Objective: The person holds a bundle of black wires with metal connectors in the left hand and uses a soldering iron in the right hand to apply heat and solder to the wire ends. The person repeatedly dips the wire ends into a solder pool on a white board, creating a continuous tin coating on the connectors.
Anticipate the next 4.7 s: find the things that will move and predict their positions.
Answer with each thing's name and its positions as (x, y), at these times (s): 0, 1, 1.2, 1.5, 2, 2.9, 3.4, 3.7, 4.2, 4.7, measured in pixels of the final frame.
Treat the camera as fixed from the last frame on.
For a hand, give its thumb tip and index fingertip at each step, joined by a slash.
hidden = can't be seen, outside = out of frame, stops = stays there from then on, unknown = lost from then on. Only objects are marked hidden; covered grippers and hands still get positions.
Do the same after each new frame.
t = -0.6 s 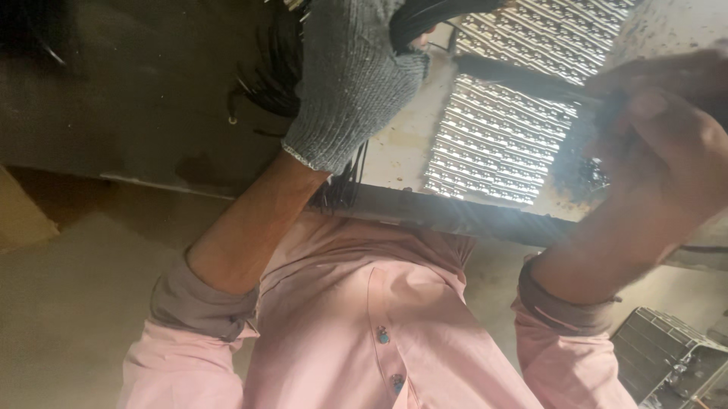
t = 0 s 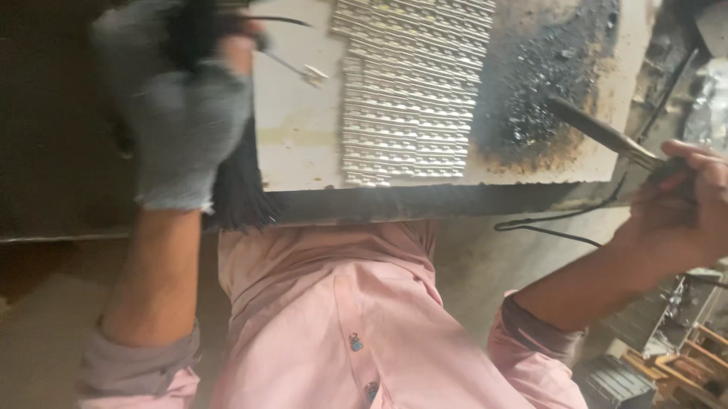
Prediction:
bundle of black wires with metal connectors: (199, 62) (249, 27) (256, 28) (259, 30) (252, 18) (239, 205) (272, 202) (271, 202) (278, 195) (269, 196)
soldering iron: (654, 162) (523, 70) (500, 41) (487, 38) (671, 129) (631, 172) (616, 163) (507, 214) (460, 240) (657, 176)
left hand: (228, 43)/(223, 38) outside outside (303, 6)/outside outside (268, 186)/(263, 178) (307, 201)/(311, 183) (312, 199)/(309, 183) (320, 206)/(309, 178) (302, 208)/(299, 187)
right hand: (714, 179)/(685, 174) (590, 70)/(560, 80) (558, 35)/(534, 41) (540, 19)/(528, 24) outside/(707, 126) (678, 183)/(663, 181) (651, 194)/(644, 188) (557, 219)/(546, 218) (466, 240)/(456, 224) (702, 203)/(690, 194)

